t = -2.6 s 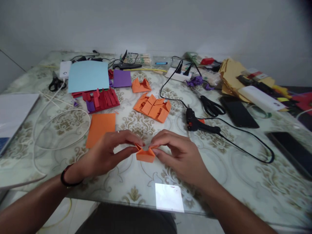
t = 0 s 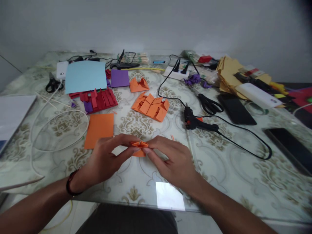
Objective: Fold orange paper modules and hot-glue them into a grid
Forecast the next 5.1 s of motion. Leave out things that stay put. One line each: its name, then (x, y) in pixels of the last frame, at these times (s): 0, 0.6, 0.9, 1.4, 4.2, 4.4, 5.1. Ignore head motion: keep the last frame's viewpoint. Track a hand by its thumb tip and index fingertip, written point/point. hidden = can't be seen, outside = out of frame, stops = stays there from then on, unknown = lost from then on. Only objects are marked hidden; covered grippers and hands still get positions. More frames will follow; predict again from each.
left hand: (138, 147)/(140, 142) (138, 150)/(141, 148) (137, 143)/(134, 145) (138, 146)/(141, 146) (145, 182)/(151, 152) (146, 187)/(151, 151) (155, 103)/(155, 89)

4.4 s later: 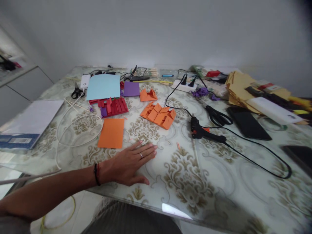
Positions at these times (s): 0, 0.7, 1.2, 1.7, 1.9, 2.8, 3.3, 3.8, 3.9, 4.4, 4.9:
grid of orange paper modules: (158, 115) (158, 115) (160, 125) (151, 132) (153, 132) (152, 130) (152, 131) (152, 132) (152, 133) (151, 133) (152, 136)
black hot glue gun: (201, 131) (201, 131) (201, 131) (201, 131) (201, 131) (201, 131) (201, 131) (202, 131) (202, 131) (189, 127) (185, 130)
left hand: (150, 187)/(157, 154) (163, 111)/(163, 99) (159, 127)/(161, 117) (148, 141)/(157, 131) (150, 142)/(160, 131) (152, 142)/(163, 133) (151, 141)/(162, 130) (152, 139)/(161, 134) stops

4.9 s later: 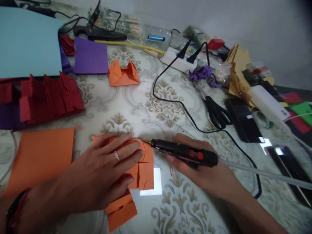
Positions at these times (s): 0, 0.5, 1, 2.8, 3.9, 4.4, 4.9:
black hot glue gun: (184, 153) (182, 153) (182, 155) (197, 158) (199, 167) (188, 157) (183, 157)
right hand: (167, 153)/(181, 163) (165, 151)/(175, 161) (167, 151)/(180, 162) (182, 158)/(185, 158) (183, 167)/(202, 177) (170, 157)/(182, 164) (171, 156)/(183, 166)

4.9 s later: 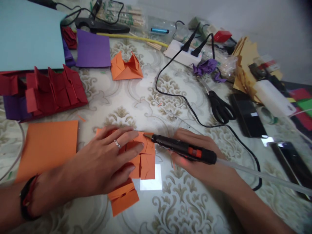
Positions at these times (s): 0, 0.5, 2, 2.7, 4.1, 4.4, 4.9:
small folded orange paper module: (123, 198) (123, 198) (123, 198) (123, 198) (123, 198) (123, 198) (119, 210)
black hot glue gun: (184, 149) (186, 151) (196, 164) (203, 163) (208, 139) stops
left hand: (131, 161)/(142, 149) (131, 161)/(140, 150) (130, 160)/(139, 151) (131, 161)/(139, 151) (130, 162)/(134, 152) (131, 163)/(135, 149) (130, 162)/(134, 147)
right hand: (173, 148)/(184, 157) (172, 151)/(183, 159) (181, 162)/(195, 168) (187, 160)/(200, 168) (218, 141)/(213, 133) (158, 218)/(146, 215) (126, 210)/(125, 213)

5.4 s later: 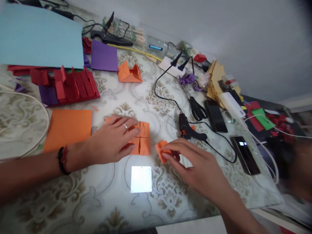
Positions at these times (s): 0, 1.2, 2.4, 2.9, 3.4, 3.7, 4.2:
small folded orange paper module: (162, 151) (154, 144) (147, 141) stops
grid of orange paper modules: (130, 137) (139, 161) stops
left hand: (132, 142)/(135, 135) (144, 152)/(144, 130) (135, 142)/(137, 137) (135, 141)/(137, 140) (138, 143)/(138, 145) (137, 142)/(138, 146) (135, 142)/(140, 145)
right hand: (167, 152)/(163, 154) (155, 140)/(154, 131) (150, 138)/(149, 140) (147, 139)/(148, 140) (149, 141)/(148, 135) stops

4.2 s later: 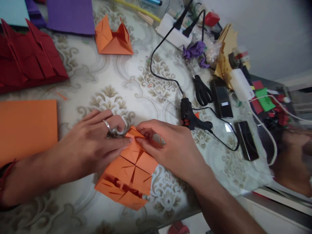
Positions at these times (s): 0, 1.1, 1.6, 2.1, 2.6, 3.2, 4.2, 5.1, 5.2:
small folded orange paper module: (136, 136) (139, 145) (131, 155) (129, 169) (130, 170) (127, 169) (128, 152) (130, 147) (131, 149)
grid of orange paper modules: (127, 171) (127, 174) (122, 186) (136, 197) (137, 198) (135, 192) (137, 184) (108, 185) (108, 187)
left hand: (122, 142)/(129, 145) (120, 137)/(129, 129) (120, 152)/(131, 145) (117, 168)/(122, 161) (131, 170)/(116, 177) (124, 159)/(114, 173) (131, 140)/(106, 158) (129, 142)/(97, 151) (127, 145)/(94, 151)
right hand: (142, 137)/(137, 133) (142, 146)/(148, 148) (136, 154)/(143, 153) (137, 169)/(137, 167) (138, 170)/(147, 179) (137, 164)/(138, 172) (135, 145)/(137, 156) (133, 156)/(144, 158) (131, 158)/(143, 159)

